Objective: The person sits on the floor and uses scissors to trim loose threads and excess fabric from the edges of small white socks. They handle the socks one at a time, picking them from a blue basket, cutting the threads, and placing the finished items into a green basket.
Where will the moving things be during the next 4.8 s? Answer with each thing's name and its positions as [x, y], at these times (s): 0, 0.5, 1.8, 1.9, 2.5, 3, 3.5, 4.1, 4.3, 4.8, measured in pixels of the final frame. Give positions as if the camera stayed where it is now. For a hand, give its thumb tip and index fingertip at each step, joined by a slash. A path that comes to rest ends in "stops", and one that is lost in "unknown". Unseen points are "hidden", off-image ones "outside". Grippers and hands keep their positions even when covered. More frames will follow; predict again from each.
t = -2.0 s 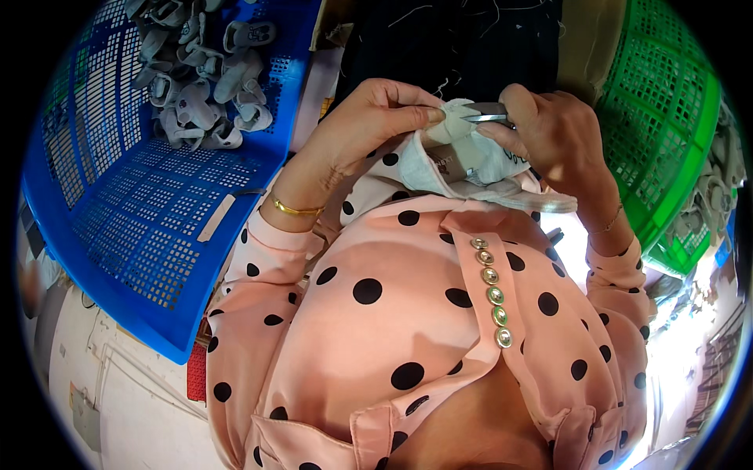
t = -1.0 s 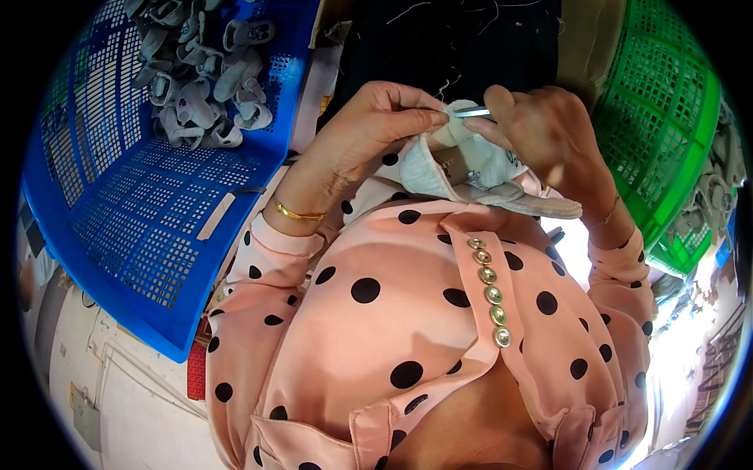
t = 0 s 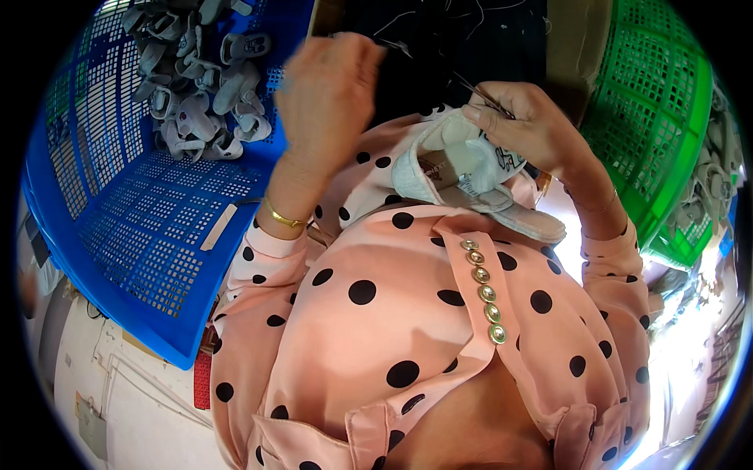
small metal thread scissors: [489, 100] [486, 104] [477, 99] [478, 99] [478, 115] [486, 103] [483, 104] [476, 74] [484, 103] [489, 118]
left hand: [377, 59]/[367, 55] [432, 116]/[441, 102] [430, 122]/[440, 105] [428, 124]/[441, 107] [412, 129]/[427, 111] [444, 127]/[445, 124] [438, 121]/[445, 120] stops
right hand: [465, 113]/[486, 127] [463, 113]/[490, 122] [462, 109]/[481, 119] [462, 109]/[480, 120] [454, 121]/[463, 118] [460, 119]/[483, 114] [474, 118]/[517, 101] [458, 108]/[493, 95] [472, 119]/[519, 102] [484, 127]/[529, 115]

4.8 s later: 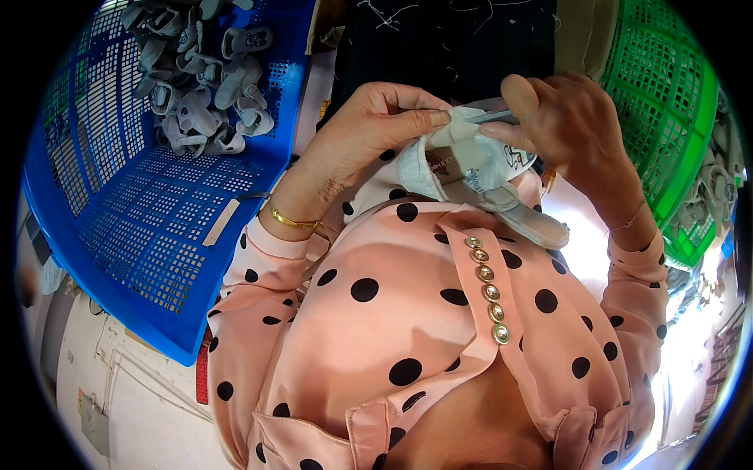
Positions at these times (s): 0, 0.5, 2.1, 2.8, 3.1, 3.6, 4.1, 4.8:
small white fabric shoe upper with tractor print: [466, 161] [467, 164] [465, 164] [465, 165] [465, 166] [463, 166] [465, 168] [477, 122]
right hand: [489, 123]/[535, 112] [494, 126]/[530, 116] [490, 124]/[518, 96] [493, 117]/[518, 95] [480, 129]/[506, 99] [478, 134]/[500, 106] [470, 120]/[497, 121] [487, 130]/[484, 106]

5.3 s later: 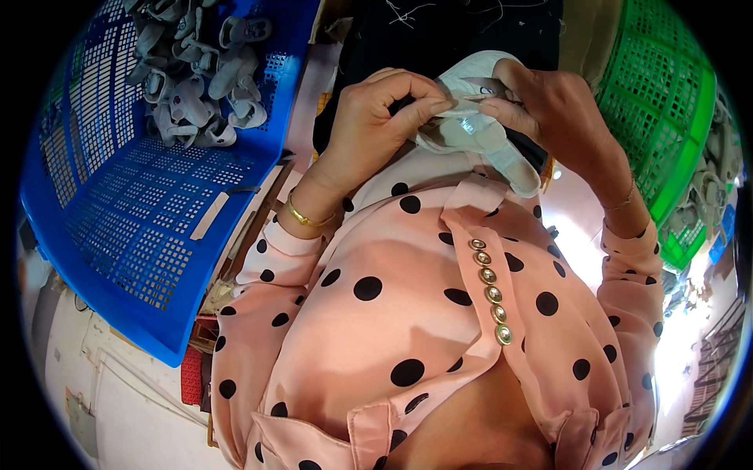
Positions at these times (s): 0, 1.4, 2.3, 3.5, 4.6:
small white fabric shoe upper with tractor print: [473, 115] [471, 115] [478, 129] [473, 126] [458, 131]
small metal thread scissors: [492, 92] hidden [510, 83] [499, 66] [480, 100]
left hand: [441, 107]/[441, 103] [429, 77]/[428, 90] [453, 115]/[455, 102] [440, 96]/[435, 90] [429, 103]/[437, 103]
right hand: [478, 111]/[510, 89] [477, 121]/[491, 100] [485, 98]/[503, 107] [479, 85]/[493, 98] [466, 112]/[507, 100]

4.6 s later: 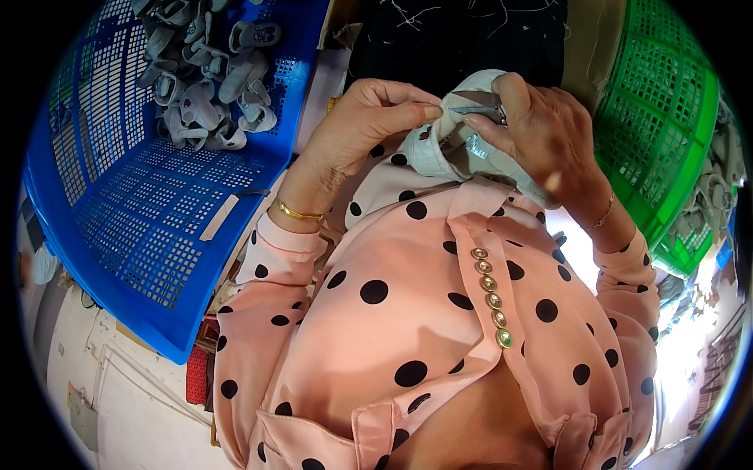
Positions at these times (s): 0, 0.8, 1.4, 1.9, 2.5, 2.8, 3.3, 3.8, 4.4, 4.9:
small white fabric shoe upper with tractor print: [464, 136] [464, 140] [464, 137] [466, 134] [461, 136] [467, 79] [498, 56] [490, 90] [466, 81] [514, 69]
small metal thread scissors: [485, 106] [490, 80] [474, 107] [503, 90] [497, 79] [534, 51] [565, 94] [526, 130] [511, 128] [578, 94]
left hand: [434, 109]/[442, 108] [436, 111]/[444, 108] [435, 111]/[443, 105] [436, 113]/[444, 108] [415, 58]/[414, 47] [447, 109]/[403, 40] [464, 48]/outside [463, 66]/[475, 51] outside [460, 41]/[461, 16]
right hand: [471, 118]/[512, 105] [457, 110]/[493, 86] [465, 119]/[505, 110] [482, 102]/[488, 86] [478, 91]/[492, 99] [506, 62]/[523, 59] [529, 92]/[541, 54] [512, 122]/[518, 84] [494, 121]/[517, 82] [545, 86]/[559, 69]

